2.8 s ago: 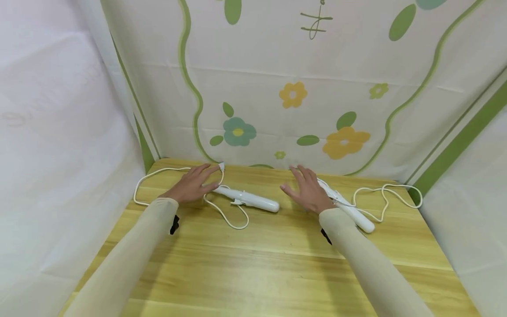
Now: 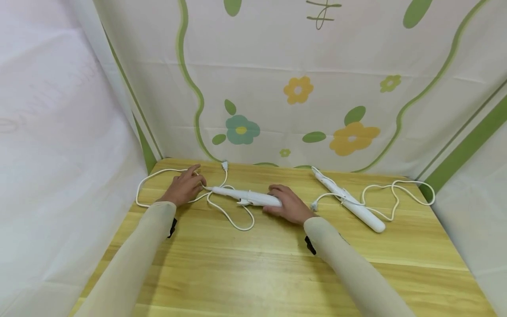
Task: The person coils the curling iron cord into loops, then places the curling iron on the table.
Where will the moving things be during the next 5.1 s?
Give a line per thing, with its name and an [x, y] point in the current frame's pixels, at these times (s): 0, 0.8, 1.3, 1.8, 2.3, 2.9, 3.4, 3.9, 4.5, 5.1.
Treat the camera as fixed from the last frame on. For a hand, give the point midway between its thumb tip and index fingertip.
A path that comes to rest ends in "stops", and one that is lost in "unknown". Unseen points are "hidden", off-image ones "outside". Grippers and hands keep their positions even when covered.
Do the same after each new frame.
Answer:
white curling iron with cord: [249, 196] [253, 194] [260, 195] [270, 196] [282, 194] [297, 191] [298, 186] [291, 183] [283, 200] [285, 204]
left hand: [202, 188] [204, 190] [207, 192] [211, 195] [216, 197] [214, 199] [217, 202] [234, 207] [240, 195] [241, 191]
right hand: [265, 204] [271, 200] [277, 199] [291, 200] [306, 197] [323, 195] [323, 190] [311, 187] [307, 200] [311, 204]

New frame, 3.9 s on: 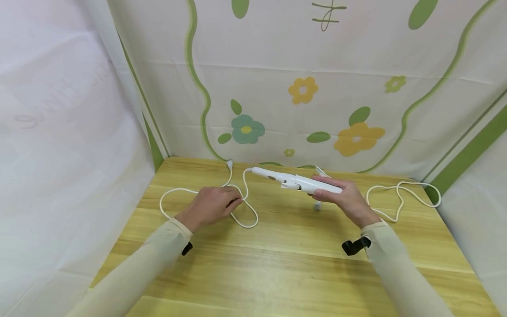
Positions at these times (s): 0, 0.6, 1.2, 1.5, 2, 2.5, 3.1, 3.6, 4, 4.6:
white curling iron with cord: [295, 181] [287, 198] [289, 202] [289, 198] [290, 190] [294, 180] [295, 186] [289, 207] [288, 212] [291, 203]
left hand: [238, 204] [245, 193] [245, 189] [247, 189] [252, 192] [247, 191] [245, 197] [241, 188] [244, 191] [250, 202]
right hand: [315, 187] [310, 199] [314, 203] [315, 198] [314, 192] [318, 185] [318, 192] [314, 207] [314, 211] [318, 203]

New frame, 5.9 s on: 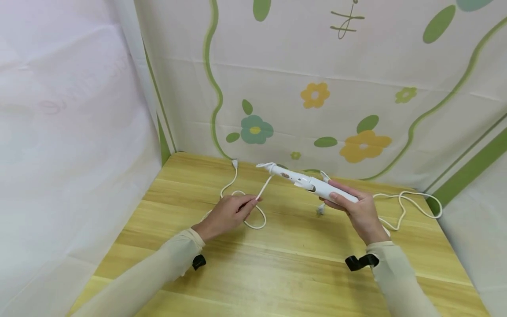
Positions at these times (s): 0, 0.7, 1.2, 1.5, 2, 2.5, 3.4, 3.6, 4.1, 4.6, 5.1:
white curling iron with cord: [306, 181] [297, 209] [298, 216] [298, 212] [298, 197] [306, 182] [302, 194] [299, 203] [296, 215] [296, 207] [296, 201]
left hand: [260, 204] [251, 188] [252, 192] [256, 197] [261, 202] [260, 194] [258, 199] [255, 191] [257, 191] [257, 203] [262, 207]
right hand: [333, 190] [321, 212] [323, 217] [323, 213] [325, 200] [333, 189] [327, 201] [322, 207] [320, 216] [322, 208] [323, 204]

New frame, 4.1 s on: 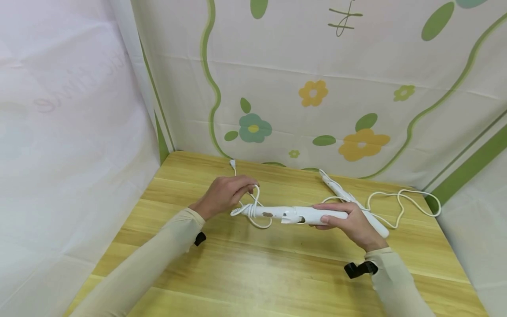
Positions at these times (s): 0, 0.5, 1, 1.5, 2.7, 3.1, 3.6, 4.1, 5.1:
white curling iron with cord: [294, 214] [294, 206] [294, 199] [298, 195] [301, 195] [296, 204] [292, 218] [299, 219] [304, 191]
left hand: [255, 189] [255, 202] [260, 206] [264, 202] [257, 197] [257, 198] [257, 195] [260, 197] [265, 209]
right hand: [318, 215] [320, 207] [322, 202] [325, 198] [326, 200] [319, 208] [315, 217] [325, 217] [333, 196]

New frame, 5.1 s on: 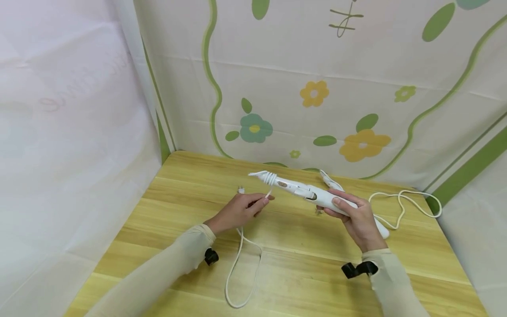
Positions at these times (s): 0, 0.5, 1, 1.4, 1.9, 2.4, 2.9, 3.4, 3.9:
white curling iron with cord: [304, 191] [315, 174] [302, 193] [295, 211] [298, 219] [304, 201] [313, 182] [313, 183] [304, 199]
left hand: [265, 209] [265, 186] [262, 190] [262, 195] [266, 196] [266, 200] [274, 197] [269, 206] [266, 202]
right hand: [333, 196] [341, 184] [327, 199] [317, 211] [322, 217] [331, 203] [341, 191] [340, 191] [330, 203]

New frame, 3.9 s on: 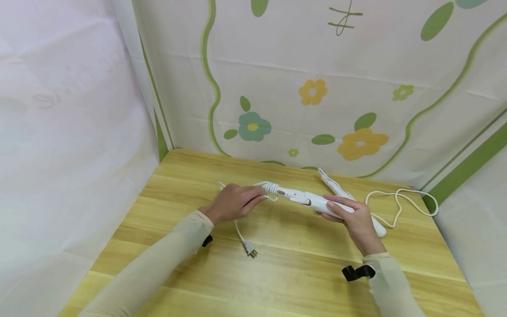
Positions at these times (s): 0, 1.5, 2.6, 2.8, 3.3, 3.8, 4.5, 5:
white curling iron with cord: [303, 198] [301, 188] [312, 174] [310, 176] [307, 180] [306, 181] [299, 196] [301, 191]
left hand: [264, 200] [265, 191] [266, 184] [261, 179] [261, 181] [262, 181] [265, 201] [269, 215]
right hand: [328, 202] [329, 192] [339, 184] [338, 186] [335, 188] [334, 189] [329, 198] [329, 196]

